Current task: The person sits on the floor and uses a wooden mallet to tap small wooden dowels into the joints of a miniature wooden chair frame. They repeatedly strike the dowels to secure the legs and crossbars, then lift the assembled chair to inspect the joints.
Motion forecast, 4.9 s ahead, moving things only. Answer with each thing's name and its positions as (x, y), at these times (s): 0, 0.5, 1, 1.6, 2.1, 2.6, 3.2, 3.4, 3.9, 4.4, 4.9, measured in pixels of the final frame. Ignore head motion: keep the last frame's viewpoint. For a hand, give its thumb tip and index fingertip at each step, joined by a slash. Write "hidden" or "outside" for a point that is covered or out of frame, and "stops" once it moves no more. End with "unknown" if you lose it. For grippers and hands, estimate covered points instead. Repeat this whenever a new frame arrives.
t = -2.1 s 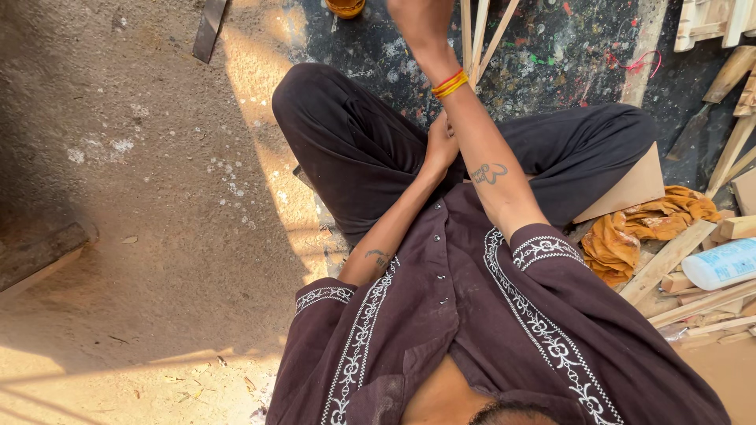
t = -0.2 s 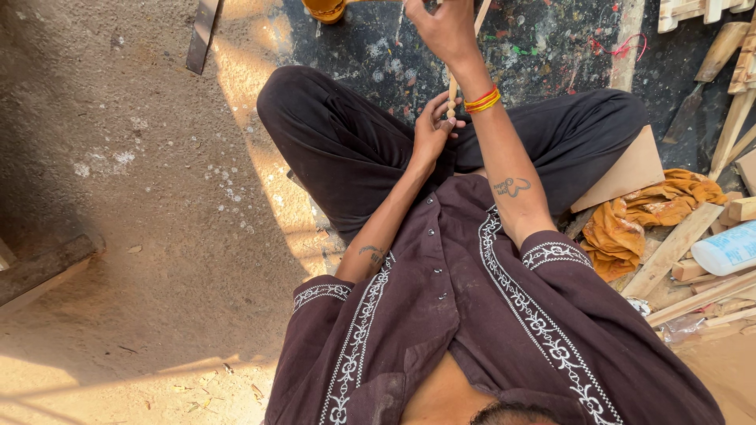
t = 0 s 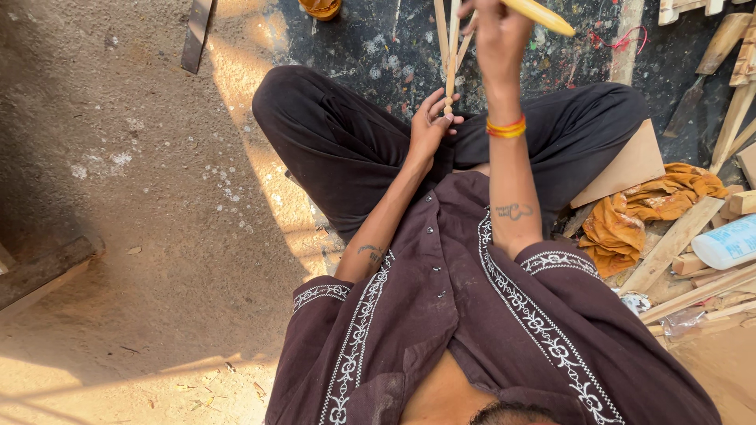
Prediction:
yellow-handled paintbrush: (529, 11) (504, 21) (520, 16) (507, 53) (524, 72) outside (531, 53) (537, 26) (531, 8) (466, 34) (444, 34)
three-pronged wooden stick frame: (452, 50) (460, 54) (464, 51) (462, 41) (465, 31) (466, 34) (467, 44) (469, 42) (476, 36) (484, 2) (479, 1)
left hand: (453, 111)/(446, 81) (460, 115)/(455, 87) (464, 115)/(460, 88) (460, 105)/(455, 80) (463, 92)/(457, 70) (465, 95)/(459, 71) (463, 107)/(459, 83) (467, 105)/(463, 81) (474, 94)/(471, 72) (476, 92)/(475, 77) (473, 97)/(475, 78)
right hand: outside (493, 4)/(496, 4) outside/(494, 0) (496, 45)/(500, 34) (507, 60)/(510, 54) outside (506, 34)/(507, 33) (510, 22)/(510, 24) outside/(513, 1) (461, 29)/(466, 10) (436, 23)/(443, 4)

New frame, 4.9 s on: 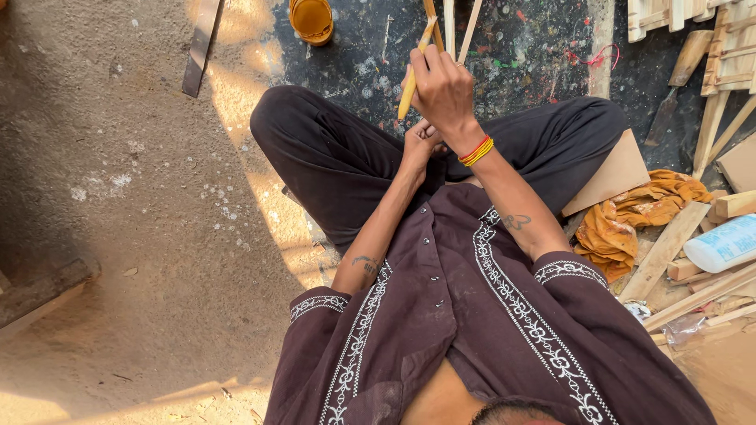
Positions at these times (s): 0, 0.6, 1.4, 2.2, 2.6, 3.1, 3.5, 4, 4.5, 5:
yellow-handled paintbrush: (416, 68) (442, 113) (438, 125) (434, 88) (455, 100) (522, 28) (516, 48) (545, 41) (584, 35) (549, 40)
three-pronged wooden stick frame: (450, 38) (454, 44) (456, 44) (453, 46) (453, 45) (442, 48) (447, 46) (448, 52) (451, 53) (455, 55)
left hand: (450, 125)/(452, 108) (436, 104)/(446, 102) (444, 97)/(453, 90) (429, 94)/(441, 89) (437, 98)/(443, 99) (437, 98)/(436, 94) (443, 95)/(441, 91) (442, 101)/(441, 97) (446, 103)/(444, 99) (449, 103)/(448, 99)
right hand: (408, 59)/(413, 42) (430, 105)/(433, 86) (432, 112)/(434, 94) (432, 104)/(437, 83) (455, 92)/(459, 83) (524, 14)/(517, 27) (515, 29)/(513, 34) (528, 32)/(527, 26) (553, 18)/(534, 34) (567, 17)/(542, 31)

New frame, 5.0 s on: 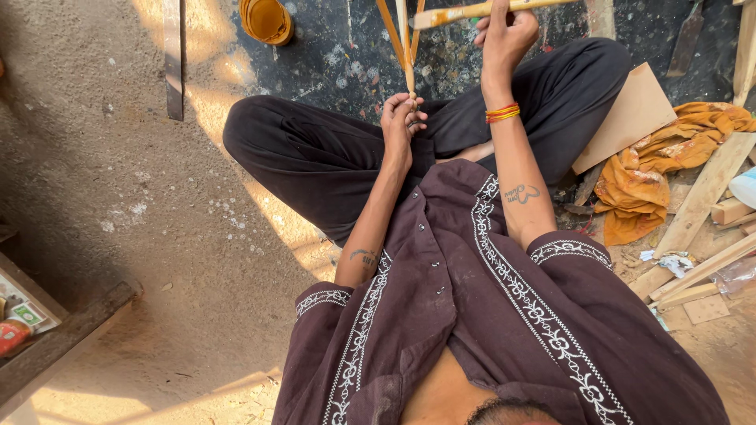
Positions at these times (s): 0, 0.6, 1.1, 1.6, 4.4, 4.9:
yellow-handled paintbrush: (494, 8) outside outside outside hidden outside
three-pronged wooden stick frame: (405, 41) (403, 41) (398, 38) (397, 37) (366, 40) (363, 19)
left hand: (409, 93)/(410, 88) (408, 94)/(408, 90) (403, 92)/(404, 88) (401, 91)/(402, 87) (373, 51)/(363, 65) (366, 44)/(375, 71)

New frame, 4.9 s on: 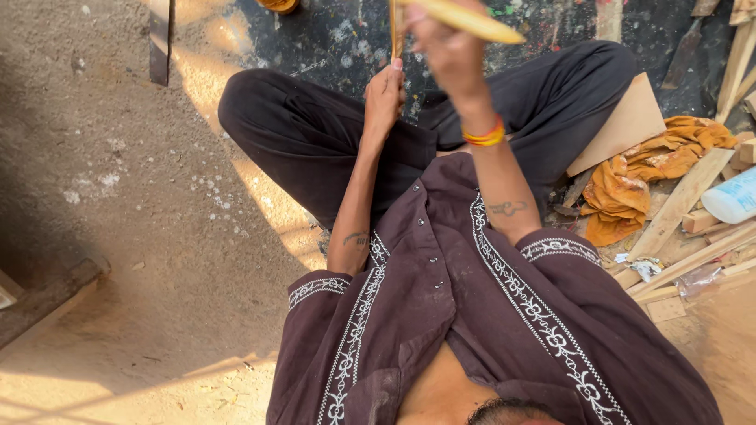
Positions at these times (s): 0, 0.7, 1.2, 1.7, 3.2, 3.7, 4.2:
yellow-handled paintbrush: (455, 15) (527, 20) (489, 43) (520, 22) (535, 32) (551, 25) (568, 17)
three-pronged wooden stick frame: (397, 33) (404, 28) (399, 34) (404, 36) (409, 25) (420, 14) (415, 21)
left hand: (398, 58)/(403, 85) (401, 58)/(404, 87) (393, 67)/(406, 86) (396, 71)/(413, 84) (401, 57)/(410, 79) (415, 49)/(418, 76) (410, 54)/(414, 78)
right hand: (418, 7)/(416, 2) (498, 5)/(495, 8) (480, 20)/(484, 32) outside/(475, 13) outside/(523, 11) unknown

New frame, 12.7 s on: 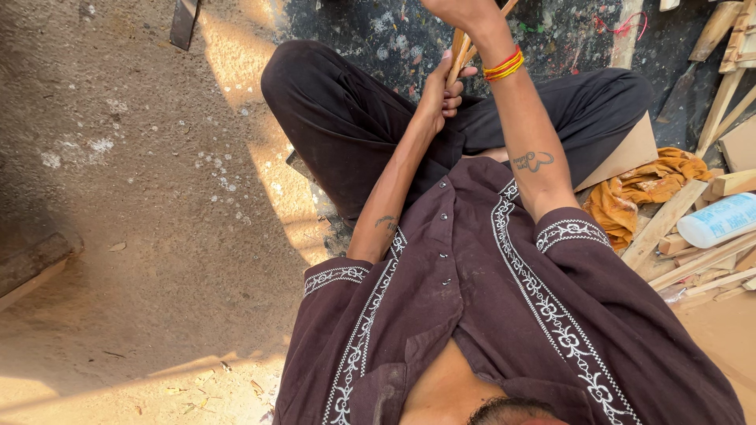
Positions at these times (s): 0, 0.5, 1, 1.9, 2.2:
three-pronged wooden stick frame: (463, 47) (467, 48) (491, 28) (501, 29) (498, 29)
left hand: (452, 42)/(480, 69) (471, 65)/(463, 80) (472, 61)/(465, 64) (486, 62)/(473, 68) (484, 61)/(472, 67)

